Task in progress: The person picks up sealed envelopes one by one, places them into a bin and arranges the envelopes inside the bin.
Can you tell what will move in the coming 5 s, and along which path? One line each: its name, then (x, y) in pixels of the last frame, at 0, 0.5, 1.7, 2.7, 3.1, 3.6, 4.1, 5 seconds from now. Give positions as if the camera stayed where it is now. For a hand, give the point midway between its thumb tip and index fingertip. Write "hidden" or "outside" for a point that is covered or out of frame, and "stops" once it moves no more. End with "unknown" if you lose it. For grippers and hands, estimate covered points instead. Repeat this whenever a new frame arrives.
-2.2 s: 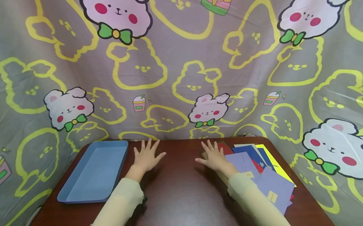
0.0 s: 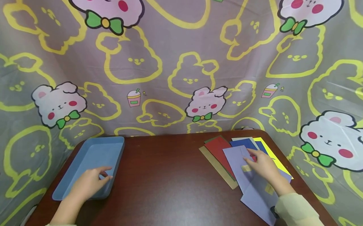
blue plastic tray: (93, 164) (93, 166) (99, 167) (114, 168) (123, 168) (135, 166) (146, 165) (163, 166)
left hand: (112, 174) (111, 187) (116, 191) (133, 193) (142, 194) (153, 192) (166, 191) (186, 193)
right hand: (245, 155) (250, 162) unknown

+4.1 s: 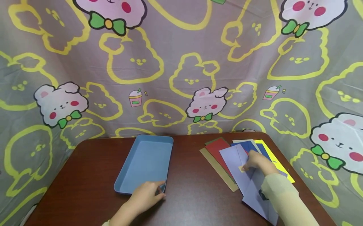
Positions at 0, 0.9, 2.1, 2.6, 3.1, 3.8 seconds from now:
blue plastic tray: (146, 164) (163, 166) (163, 167) (165, 167) (171, 167) (175, 167)
left hand: (166, 190) (186, 192) (142, 170) (142, 171) (149, 171) (154, 170)
right hand: (246, 166) (245, 160) (245, 160) (246, 161) (246, 159) (244, 153)

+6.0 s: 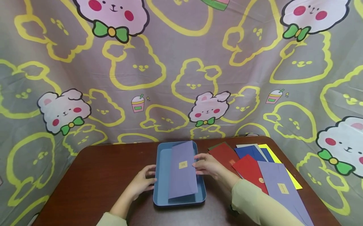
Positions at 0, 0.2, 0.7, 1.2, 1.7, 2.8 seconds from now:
lavender envelope with gold seal: (183, 169) (180, 170) (179, 173) (179, 175) stops
right hand: (193, 162) (190, 163) (188, 166) (190, 168) (190, 168) (220, 162)

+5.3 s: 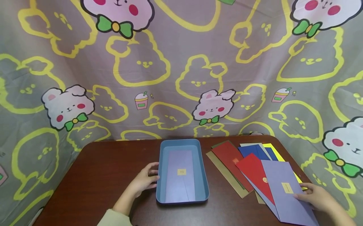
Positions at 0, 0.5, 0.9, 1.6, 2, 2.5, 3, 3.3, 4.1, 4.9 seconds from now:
lavender envelope with gold seal: hidden hidden hidden (275, 173) (264, 169) (249, 167) (239, 165) (232, 165) (213, 168) (198, 169)

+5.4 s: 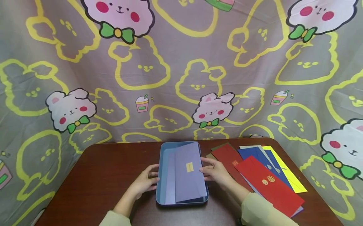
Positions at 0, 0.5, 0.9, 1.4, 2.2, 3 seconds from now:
lavender envelope with gold seal: (189, 171) (186, 173) (184, 175) (183, 176) stops
right hand: (200, 164) (196, 165) (194, 169) (195, 175) (202, 168) (229, 157)

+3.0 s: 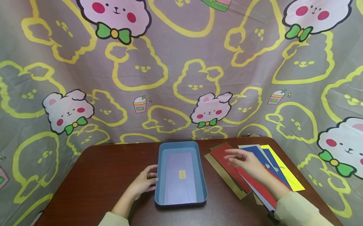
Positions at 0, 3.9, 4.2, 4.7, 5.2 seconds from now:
red envelope with gold emblems: (261, 185) hidden (258, 178) (255, 172) (243, 165)

